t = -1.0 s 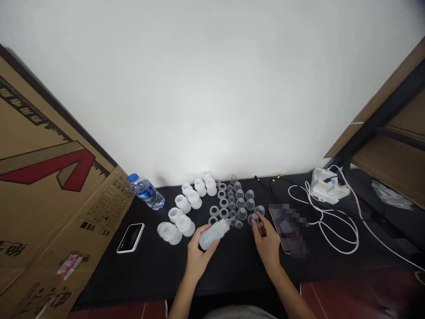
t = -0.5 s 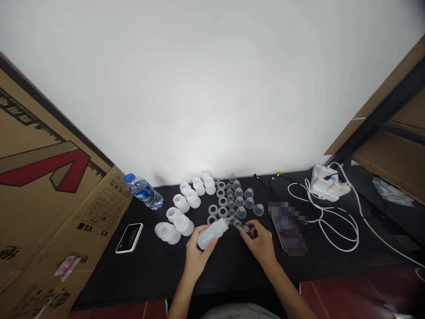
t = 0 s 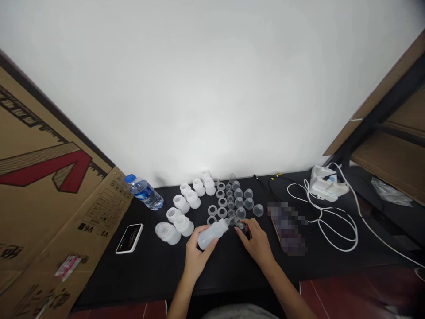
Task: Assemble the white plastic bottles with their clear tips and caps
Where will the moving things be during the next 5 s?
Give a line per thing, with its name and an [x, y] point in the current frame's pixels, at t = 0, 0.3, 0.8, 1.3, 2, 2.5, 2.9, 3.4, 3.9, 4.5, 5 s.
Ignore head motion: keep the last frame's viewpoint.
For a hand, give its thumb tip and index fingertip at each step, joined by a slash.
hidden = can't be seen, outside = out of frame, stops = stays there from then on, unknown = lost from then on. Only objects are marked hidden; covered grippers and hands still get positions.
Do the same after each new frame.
white plastic bottle with clear tip: [212, 234] [211, 236] [214, 235] [213, 235] [212, 239] [218, 244] [219, 243] [219, 239] [192, 254] [178, 241] [177, 242]
clear plastic dome cap: [241, 227] [242, 227] [240, 226] [234, 233] [232, 238] [235, 233] [235, 234] [227, 230] [195, 244] [171, 238] [171, 239]
left hand: [214, 239]/[209, 228] [214, 240]/[209, 230] [216, 239]/[211, 228] [213, 238]/[208, 226] [213, 241]/[208, 231] [223, 250]/[220, 235] [223, 251]/[220, 233] [222, 248]/[216, 230] [194, 261]/[187, 252] [183, 250]/[166, 248] [214, 241]/[215, 224]
right hand: [239, 227]/[239, 223] [247, 222]/[245, 221] [245, 224]/[243, 223] [237, 238]/[237, 230] [236, 240]/[237, 243] [241, 235]/[241, 231] [240, 232]/[245, 237] [250, 222]/[245, 225] [248, 220]/[244, 229] [241, 226]/[237, 219] [241, 223]/[241, 225]

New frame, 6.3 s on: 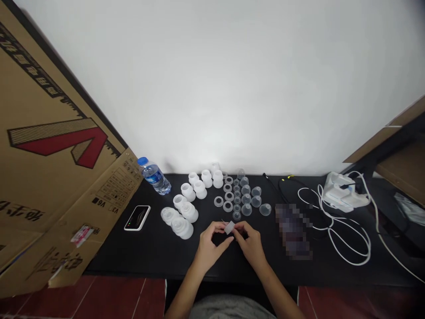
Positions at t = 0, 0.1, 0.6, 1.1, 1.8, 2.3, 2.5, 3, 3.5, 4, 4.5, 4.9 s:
translucent plastic screw ring: [229, 228] [228, 228] [232, 230] [233, 232] [234, 236] [233, 236] [233, 236] [233, 238] [236, 238] [236, 234] [235, 234] [232, 232]
left hand: [230, 236]/[227, 229] [228, 234]/[226, 228] [228, 236]/[230, 231] [227, 239]/[232, 232] [226, 241]/[231, 236] [227, 243]/[231, 237] [228, 243]/[232, 237] [228, 243]/[233, 237] [229, 244]/[235, 238] [228, 240]/[234, 231] [228, 238]/[233, 233] [228, 235]/[228, 232]
right hand: [232, 228]/[231, 230] [232, 228]/[232, 231] [234, 230]/[232, 227] [235, 232]/[237, 233] [235, 235]/[234, 234] [236, 235]/[235, 236] [237, 235]/[236, 236] [238, 235]/[235, 237] [240, 236]/[235, 235] [237, 230]/[235, 226] [237, 233]/[232, 224] [236, 234]/[232, 226]

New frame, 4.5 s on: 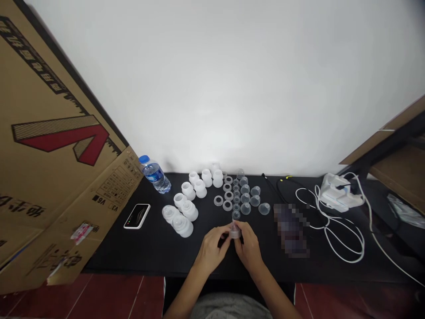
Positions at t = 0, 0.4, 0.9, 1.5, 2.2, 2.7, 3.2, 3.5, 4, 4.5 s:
white plastic bottle: [200, 189] [200, 189] [200, 189] [200, 189] [200, 189] [200, 189] [200, 189] [203, 193] [214, 207] [215, 210]
translucent plastic screw ring: [234, 232] [232, 230] [234, 231] [233, 227] [235, 230] [238, 230] [241, 224] [241, 223] [237, 221] [237, 220]
clear nipple tip: [234, 227] [231, 225] [232, 225] [232, 223] [235, 226] [238, 226] [241, 220] stops
left hand: [228, 236]/[233, 231] [227, 233]/[228, 230] [228, 234]/[231, 232] [228, 232]/[230, 228] [227, 234]/[233, 227] [224, 226]/[229, 217] [205, 184]/[202, 181] [206, 187]/[204, 187] [220, 208]/[218, 197] [221, 217]/[211, 202]
right hand: [237, 231]/[232, 222] [235, 232]/[232, 224] [238, 230]/[234, 224] [238, 228]/[234, 223] [235, 232]/[234, 221] [240, 230]/[231, 223] [246, 226]/[239, 215] [245, 226]/[239, 215] [239, 225]/[244, 211] [237, 224]/[239, 214]

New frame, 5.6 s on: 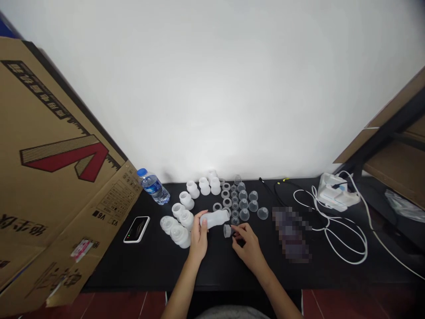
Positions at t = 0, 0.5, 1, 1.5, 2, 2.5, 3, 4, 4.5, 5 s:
white plastic bottle: [215, 219] [215, 221] [217, 225] [217, 227] [216, 229] [217, 229] [217, 229] [221, 230] [227, 234] [231, 238]
translucent plastic screw ring: [227, 231] [235, 223] [233, 226] [232, 229] [230, 232] [231, 232] [231, 232] [236, 233] [240, 230] [244, 235]
clear nipple tip: [232, 231] [239, 226] [239, 226] [238, 230] [235, 232] [236, 233] [236, 233] [240, 233] [246, 229] [249, 234]
left hand: [204, 218]/[207, 212] [204, 219]/[207, 213] [207, 220]/[211, 214] [208, 221]/[211, 217] [208, 220]/[212, 221] [209, 221]/[213, 219] [208, 222]/[213, 219] [218, 228]/[218, 222] [226, 238]/[227, 228] [234, 245]/[231, 232]
right hand: [233, 236]/[229, 227] [237, 229]/[237, 227] [238, 230]/[237, 224] [237, 232]/[235, 227] [236, 234]/[234, 234] [239, 231]/[239, 239] [240, 230]/[241, 245] [237, 234]/[235, 229] [241, 231]/[238, 224] [254, 225]/[240, 227]

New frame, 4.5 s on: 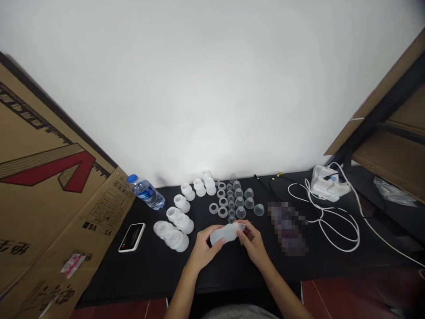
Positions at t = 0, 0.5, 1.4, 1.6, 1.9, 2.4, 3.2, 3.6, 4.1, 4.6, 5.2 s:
white plastic bottle: [224, 234] [228, 238] [231, 233] [227, 230] [213, 242] [208, 240] [193, 215] stops
translucent plastic screw ring: [237, 229] [241, 233] [242, 229] [236, 224] [213, 238] [192, 210] stops
clear nipple tip: [242, 227] [246, 232] [247, 227] [239, 222] [214, 237] [191, 208] stops
translucent plastic screw ring: [222, 212] [222, 212] [222, 212] [222, 212] [222, 212] [222, 212] [222, 212] [222, 212] [220, 221] [229, 225] [230, 228]
left hand: [223, 238]/[224, 228] [231, 244]/[227, 231] [231, 239]/[229, 225] [228, 237]/[226, 224] [218, 247]/[213, 238] [214, 244]/[199, 226] [193, 211]/[194, 204] [222, 224]/[227, 214] [220, 223]/[222, 223] [227, 230]/[229, 230] [230, 233]/[229, 223]
right hand: [237, 229]/[234, 223] [250, 223]/[236, 225] [262, 220]/[244, 219] [262, 220]/[244, 219] [258, 218]/[243, 222] [253, 219]/[242, 225] [247, 222]/[238, 228] [235, 227]/[232, 223] [233, 229]/[230, 223] [234, 228]/[235, 224] [231, 238]/[231, 220]

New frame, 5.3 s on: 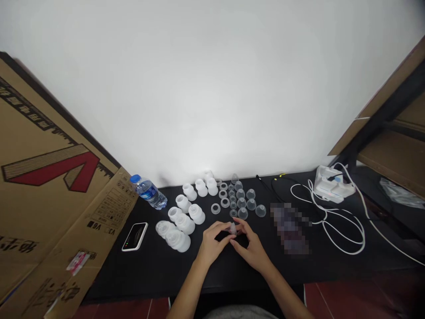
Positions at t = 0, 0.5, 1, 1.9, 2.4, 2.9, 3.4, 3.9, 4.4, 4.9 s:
white plastic bottle: [212, 187] [212, 187] [212, 187] [212, 187] [211, 182] [219, 214] [219, 224] [217, 225] stops
translucent plastic screw ring: [232, 229] [232, 229] [232, 230] [231, 236] [233, 239] [235, 237] [240, 228] [244, 225] [240, 224] [234, 226]
clear nipple tip: [233, 225] [232, 224] [233, 228] [230, 240] [230, 242] [231, 239] [242, 229] [246, 227] [244, 225] [239, 227]
left hand: [233, 235]/[232, 224] [232, 234]/[232, 226] [234, 236]/[231, 227] [222, 227]/[227, 219] [216, 189]/[215, 184] [217, 213]/[219, 211] [222, 229]/[216, 213] [220, 230]/[216, 213] [218, 229]/[218, 223] [213, 228]/[211, 219]
right hand: [233, 240]/[233, 219] [231, 245]/[232, 222] [231, 251]/[232, 219] [232, 242]/[227, 230] [235, 243]/[227, 235] [231, 241]/[228, 232] [235, 232]/[236, 227] [242, 227]/[245, 223] [245, 223]/[243, 222] [238, 230]/[237, 227]

